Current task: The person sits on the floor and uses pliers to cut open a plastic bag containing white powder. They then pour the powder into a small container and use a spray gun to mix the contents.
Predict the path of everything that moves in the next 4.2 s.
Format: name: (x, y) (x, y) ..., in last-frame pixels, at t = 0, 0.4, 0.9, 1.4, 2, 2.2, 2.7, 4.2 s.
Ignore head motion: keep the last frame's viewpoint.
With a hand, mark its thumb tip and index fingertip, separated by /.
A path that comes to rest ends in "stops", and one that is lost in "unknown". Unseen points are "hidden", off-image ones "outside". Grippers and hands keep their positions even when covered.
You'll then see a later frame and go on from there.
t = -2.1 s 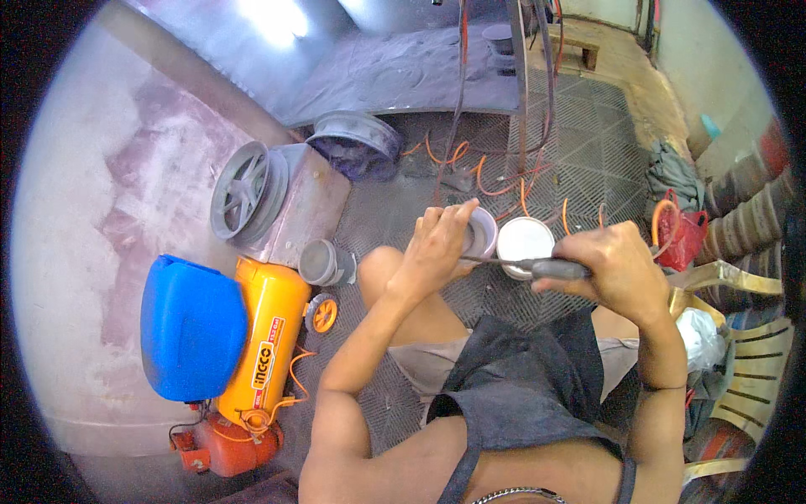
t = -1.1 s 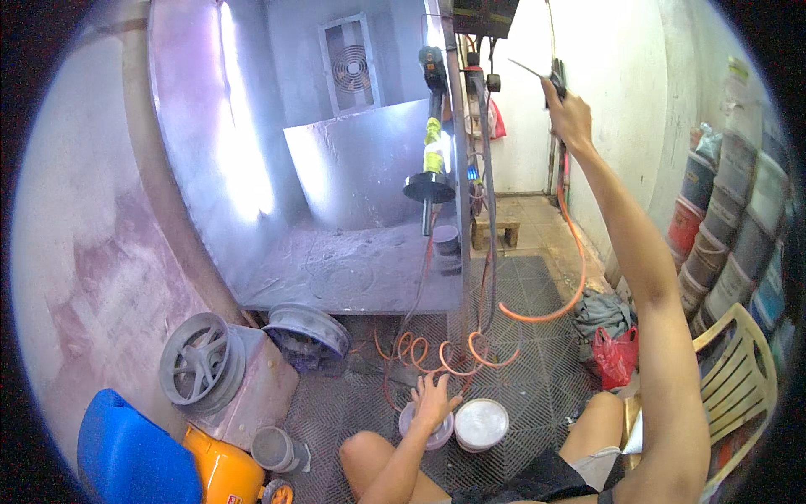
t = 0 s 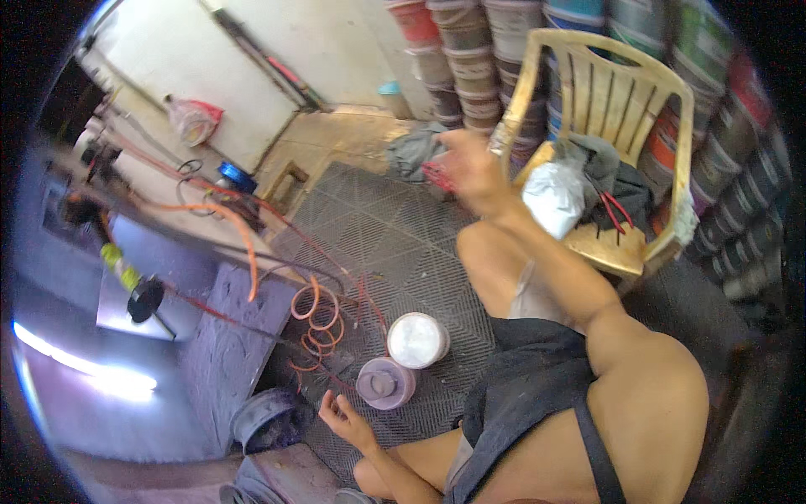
dark gray cloth: (620, 202) (624, 200) (632, 162) (672, 150) (533, 252) (514, 306) (535, 270) (477, 250)
plastic bag of white powder: (554, 198) (554, 198) (554, 198) (554, 198) (554, 198) (554, 198) (554, 198) (547, 246)
left hand: (341, 399)/(329, 394) (384, 347)/(387, 339) (419, 294)/(425, 285) (487, 215)/(517, 193) (578, 274)/(583, 254) (540, 265)/(586, 242) (482, 293)/(509, 278) (528, 265)/(496, 238)
right hand: (439, 163)/(440, 140) (634, 172)/(644, 170) (661, 119)/(659, 120) (714, 119)/(693, 112) (541, 314)/(524, 334) (512, 296)/(499, 310) (529, 342)/(528, 324) (573, 193)/(567, 188)

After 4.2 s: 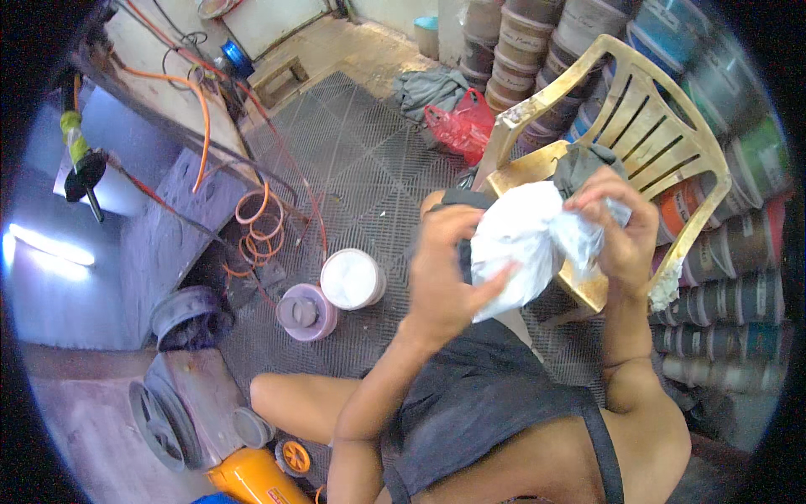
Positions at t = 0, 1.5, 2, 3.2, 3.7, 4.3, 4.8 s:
plastic bag of white powder: (526, 246) (487, 268) (493, 269) (494, 267) (488, 270) (499, 273) (503, 261)
left hand: (497, 255)/(474, 212) (482, 261)/(484, 247) (487, 267)/(488, 253) (494, 270)/(495, 252) (491, 265)/(490, 254) (490, 265)/(492, 249) (494, 268)/(494, 255)
right hand: (582, 205)/(577, 197) (502, 279)/(500, 255) (502, 284)/(505, 263) (510, 284)/(511, 265) (513, 276)/(510, 260) (513, 276)/(509, 258) (510, 286)/(520, 268)

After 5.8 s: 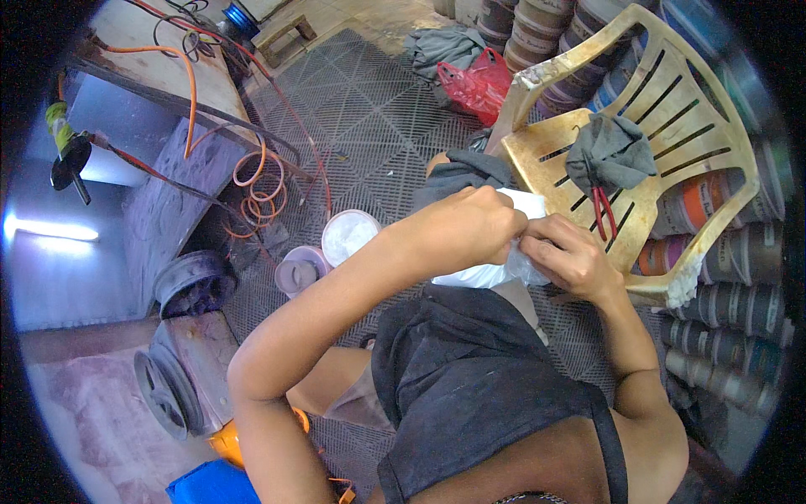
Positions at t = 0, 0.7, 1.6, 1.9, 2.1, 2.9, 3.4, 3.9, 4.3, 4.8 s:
plastic bag of white powder: (501, 258) (511, 252) (493, 272) (491, 243) (489, 243) (511, 262) (518, 251) (524, 227) (521, 235) (519, 243)
left hand: (498, 245)/(501, 233) (504, 251)/(510, 230) (514, 251)/(516, 231) (523, 252)/(521, 227) (520, 248)/(516, 224) (513, 238)/(519, 222) (520, 233)/(520, 215) (510, 217)/(510, 208) (511, 232)/(511, 207) (524, 234)/(519, 220)
right hand: (532, 258)/(526, 243) (536, 262)/(529, 241) (539, 254)/(537, 245) (545, 251)/(544, 234) (542, 258)/(543, 237) (542, 247)/(541, 233) (530, 256)/(540, 234) (520, 260)/(539, 245) (520, 255)/(531, 231) (528, 256)/(547, 239)

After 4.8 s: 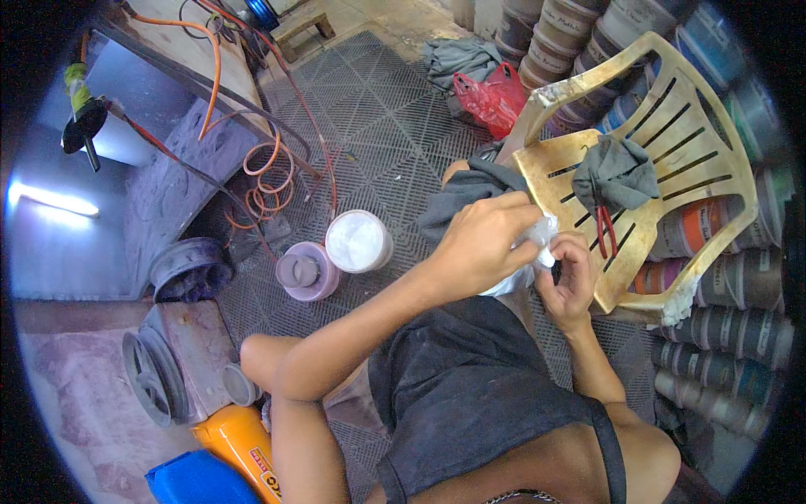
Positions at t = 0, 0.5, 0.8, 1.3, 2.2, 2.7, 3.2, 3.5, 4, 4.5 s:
plastic bag of white powder: (529, 252) (547, 225) (536, 241) (509, 257) (515, 282) (507, 271) (537, 263) (523, 266) (474, 276) (493, 277)
left hand: (535, 243)/(531, 230) (563, 221)/(548, 211) (537, 196)/(527, 178) (507, 258)/(532, 184) (603, 275)/(599, 153) (596, 181)/(589, 132) (525, 206)/(533, 185) (443, 257)/(416, 217) (352, 223)/(331, 209) (436, 187)/(429, 176)
right hand: (535, 266)/(555, 251) (530, 263)/(560, 230) (526, 257)/(538, 234) (561, 234)/(532, 243) (596, 200)/(560, 209) (596, 195)/(590, 155) (653, 167)/(655, 166) (654, 158)/(655, 132) (548, 190)/(561, 164) (592, 177)/(563, 98)

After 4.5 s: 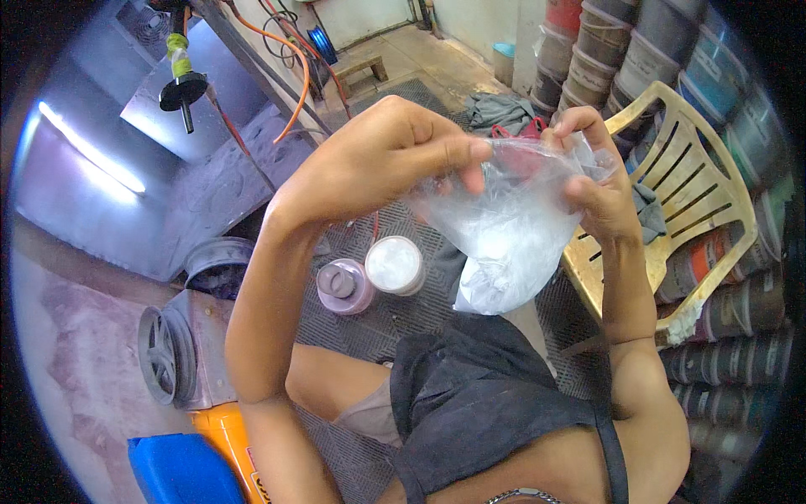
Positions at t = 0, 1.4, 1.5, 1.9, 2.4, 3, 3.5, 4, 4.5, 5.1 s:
plastic bag of white powder: (514, 239) (515, 202) (515, 205) (506, 204) (478, 209) (463, 215) (414, 240) (409, 249) (409, 256) (412, 250)
left hand: (482, 170)/(476, 172) (503, 159)/(496, 122) (491, 162)/(482, 135) (433, 199)/(428, 180) (352, 198)/(351, 187) (473, 289)/(419, 220) (433, 262)/(455, 220) (423, 266)/(455, 229) (418, 259)/(447, 227) (431, 248)/(454, 223)
right hand: (573, 172)/(558, 130) (583, 74)/(606, 110) (580, 77)/(600, 105) (588, 196)/(595, 86) (490, 168)/(492, 148) (459, 160)/(457, 144) (316, 228)/(312, 191) (335, 250)/(319, 235) (341, 253)/(324, 246) (343, 251)/(328, 247)

